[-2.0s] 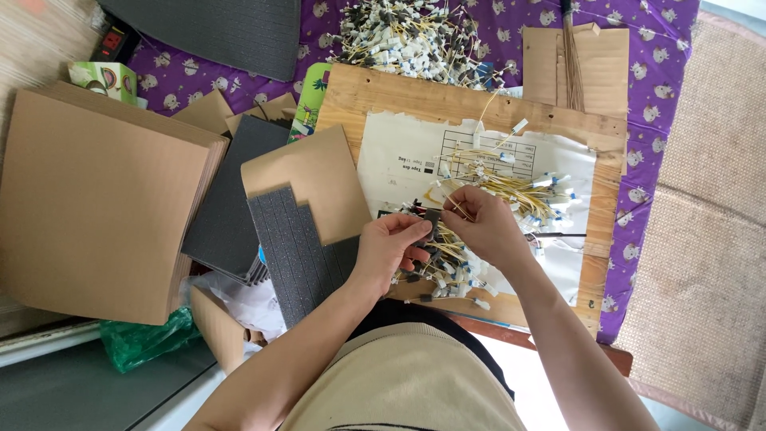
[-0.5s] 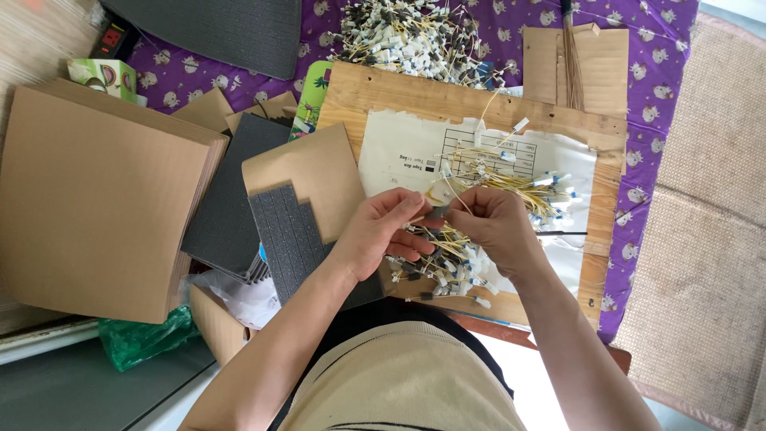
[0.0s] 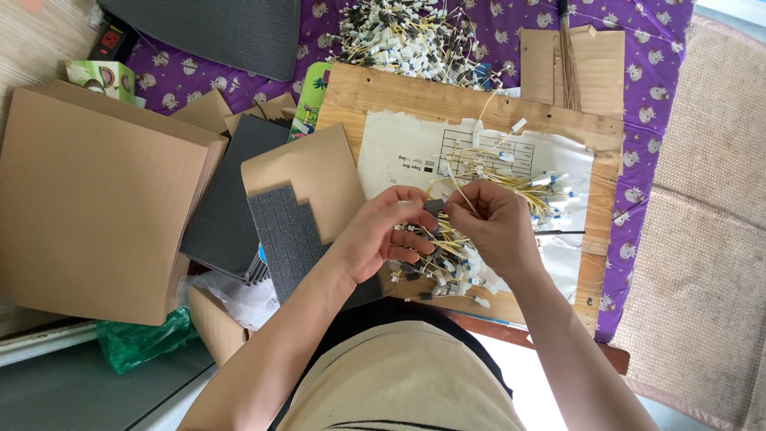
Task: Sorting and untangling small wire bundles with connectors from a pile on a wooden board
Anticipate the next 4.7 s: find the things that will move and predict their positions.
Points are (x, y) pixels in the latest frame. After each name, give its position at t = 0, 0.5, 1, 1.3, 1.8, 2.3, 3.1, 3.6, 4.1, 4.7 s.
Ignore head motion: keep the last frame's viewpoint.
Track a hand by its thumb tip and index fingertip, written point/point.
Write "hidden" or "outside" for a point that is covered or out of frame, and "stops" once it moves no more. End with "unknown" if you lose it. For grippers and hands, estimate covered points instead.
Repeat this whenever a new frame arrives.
yellow wire with white connectors: (462, 200) (455, 208) (459, 213) (455, 217) (451, 221) hidden hidden hidden hidden hidden
small gray foam strip: (433, 206) (431, 215) (429, 211) (433, 224) (432, 218) hidden hidden hidden hidden hidden
small gray foam strip: hidden hidden hidden hidden hidden hidden (286, 202) (279, 199) (431, 228) (430, 224)
left hand: (423, 203)/(425, 198) (440, 230)/(428, 200) (409, 199)/(418, 176) (433, 242)/(431, 183) (422, 241)/(430, 233) (368, 221)/(370, 206) (292, 219)/(290, 194) (291, 214)/(267, 211) (427, 243)/(421, 234) (432, 219)/(425, 223)
right hand: (445, 206)/(448, 206) (445, 213)/(446, 210) (447, 221)/(447, 220) (445, 222)/(442, 225) (463, 201)/(453, 204) (434, 213)/(426, 202) (435, 216)/(426, 202) (435, 216)/(427, 201) (446, 214)/(433, 188) (448, 216)/(435, 193)

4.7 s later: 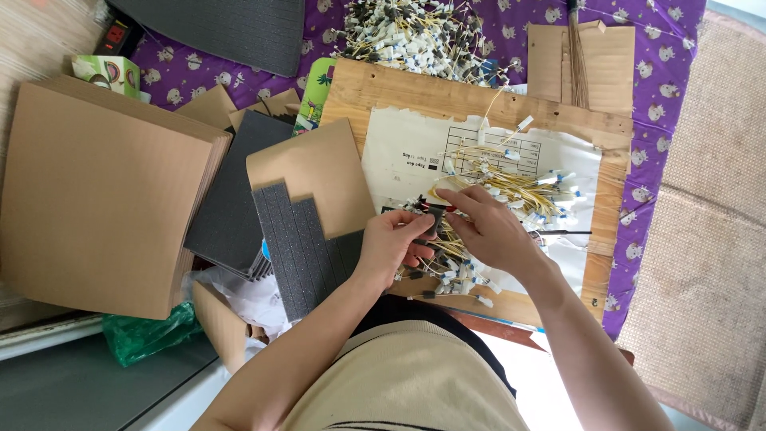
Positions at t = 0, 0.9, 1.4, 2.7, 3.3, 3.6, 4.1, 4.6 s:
yellow wire with white connectors: (486, 115) (486, 115) (486, 115) (487, 107) (499, 117) (507, 124) (526, 140) (474, 202)
small gray foam strip: (433, 223) (441, 206) (438, 207) hidden hidden hidden hidden hidden
small gray foam strip: hidden hidden hidden hidden hidden hidden (277, 196) (293, 197)
left hand: (435, 217)/(428, 221) (420, 185)/(452, 202) (427, 202)/(429, 180) (437, 236)/(443, 228) (296, 210)/(302, 198) (285, 207)/(287, 176) (290, 210)/(270, 206) (312, 192)/(284, 201)
right hand: (452, 214)/(438, 191) (456, 212)/(461, 217) (459, 213)/(453, 211) (475, 120)/(489, 125) (494, 158)/(485, 141) (492, 151)/(488, 147) (508, 140)/(503, 130) (455, 211)/(456, 204)

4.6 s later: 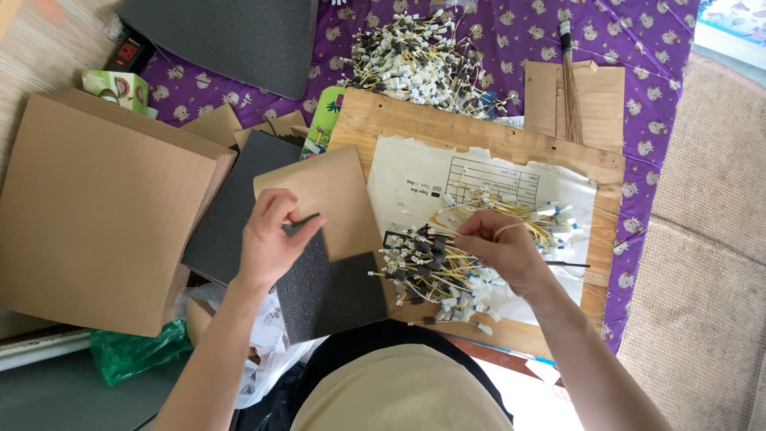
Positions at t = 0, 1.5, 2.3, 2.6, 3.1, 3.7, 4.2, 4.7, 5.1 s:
yellow wire with white connectors: (479, 237) (486, 250) (483, 253) (483, 257) (483, 264) (481, 267) (478, 272) (487, 278) (489, 278)
small gray foam strip: (302, 223) (440, 249) (448, 241) (454, 237) (446, 267) (447, 248) (444, 256) (451, 282) (448, 285)
left hand: (320, 219)/(292, 226) (450, 237)/(434, 250) (440, 234)/(454, 254) (433, 218)/(455, 232) (450, 279)/(453, 249) (444, 254)/(446, 225) (434, 242)/(446, 226) (444, 283)/(460, 238) (454, 300)/(470, 241)
right hand: (458, 243)/(460, 236) (485, 257)/(476, 257) (487, 258)/(476, 259) (490, 267)/(479, 264) (487, 266)/(476, 263) (484, 273)/(471, 265) (487, 273)/(471, 271) (487, 281)/(473, 280) (485, 279)/(473, 277)

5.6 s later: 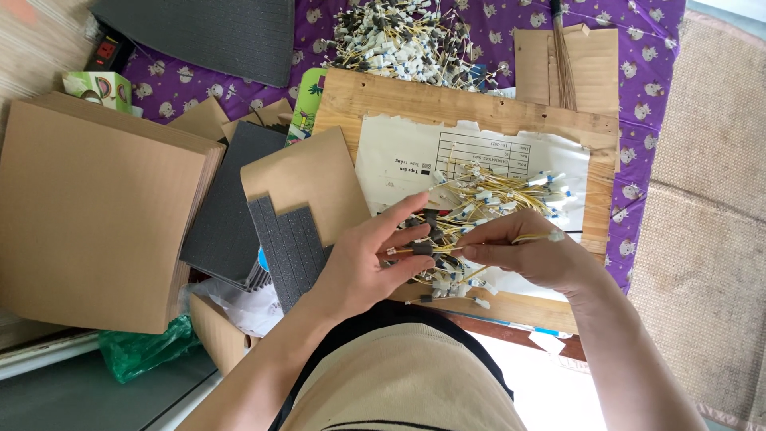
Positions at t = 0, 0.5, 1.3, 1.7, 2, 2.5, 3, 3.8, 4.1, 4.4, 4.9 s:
yellow wire with white connectors: hidden hidden hidden (445, 210) (449, 204) (451, 204) (456, 204) (455, 205) (463, 204) (461, 217) (461, 217)
small gray foam strip: hidden hidden hidden hidden hidden (301, 224) (412, 228) (431, 222) (435, 214) stops
left hand: (429, 267)/(423, 193) (430, 260)/(434, 236) (403, 235)/(405, 222) (315, 229)/(320, 215) (309, 235)/(317, 205) (311, 236)/(295, 225) (409, 242)/(401, 223) (431, 217)/(421, 232) (420, 217)/(432, 240) (400, 186)/(442, 208) (430, 220)/(422, 186)
right hand: (469, 251)/(455, 248) (468, 250)/(453, 248) (442, 211)/(438, 203) (437, 224)/(438, 216) (440, 223)/(437, 217) (441, 220)/(438, 214) (446, 222)/(442, 213) (448, 224)/(445, 215) (457, 210)/(456, 206) (453, 230)/(453, 224) (450, 229)/(451, 224)

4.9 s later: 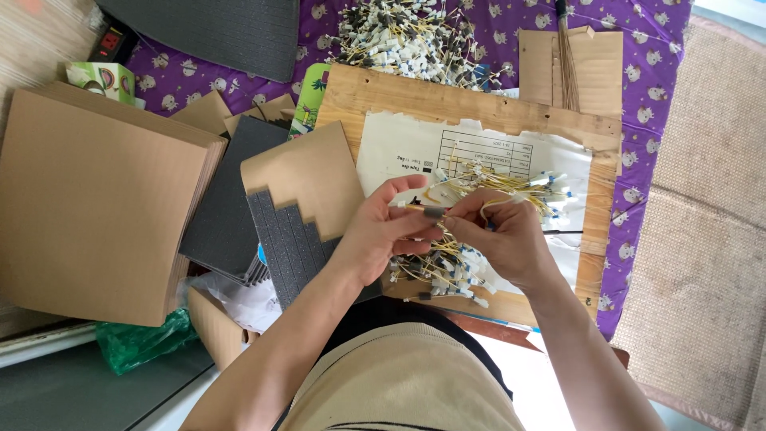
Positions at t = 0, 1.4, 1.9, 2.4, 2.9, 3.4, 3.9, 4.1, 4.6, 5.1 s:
yellow wire with white connectors: hidden hidden hidden hidden (447, 210) (447, 209) (449, 210) (449, 209) (449, 209) (463, 205)
small gray foam strip: hidden hidden hidden (271, 205) (266, 214) (381, 208) (428, 226) (429, 223) (427, 221) (438, 210)
left hand: (430, 217)/(424, 183) (417, 240)/(427, 237) (271, 212)/(272, 186) (277, 219)/(276, 191) (278, 224)/(258, 216) (380, 215)/(368, 192) (429, 231)/(422, 229) (431, 223)/(424, 221) (434, 214)/(425, 222) (426, 212)/(419, 238)
right hand: (450, 226)/(452, 221) (457, 202)/(443, 191) (450, 211)/(431, 210) (446, 219)/(441, 219) (448, 219)/(444, 212) (447, 216)/(440, 213) (447, 214)/(442, 211) (448, 214)/(441, 211) (449, 216)/(442, 213) (455, 209)/(452, 206)

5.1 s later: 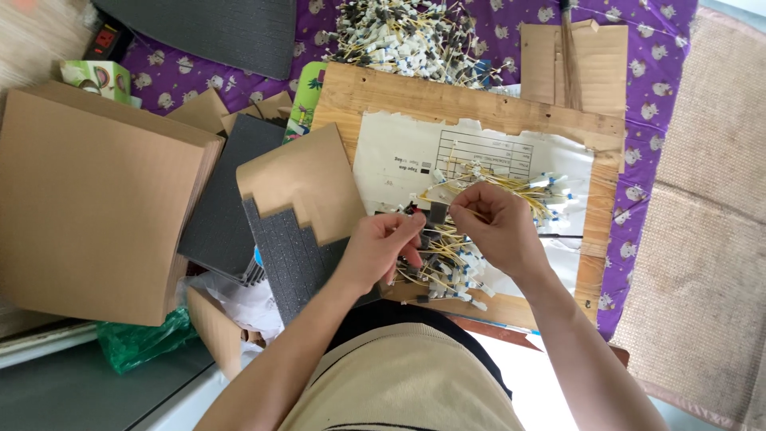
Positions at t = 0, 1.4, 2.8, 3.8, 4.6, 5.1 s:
yellow wire with white connectors: (462, 210) (456, 229) hidden hidden hidden hidden
bunch of yellow wires with white and blue connectors: (509, 190) (509, 190) (507, 192) (512, 175) stops
left hand: (424, 217)/(417, 243) (438, 259)/(426, 170) (420, 237)/(426, 231) (373, 215)/(377, 208) (265, 229)/(265, 201) (270, 228)/(260, 199)
right hand: (454, 213)/(450, 211) (456, 232)/(451, 239) (506, 200)/(503, 199) (530, 226)/(522, 208) (432, 215)/(419, 191) (426, 206)/(413, 187)

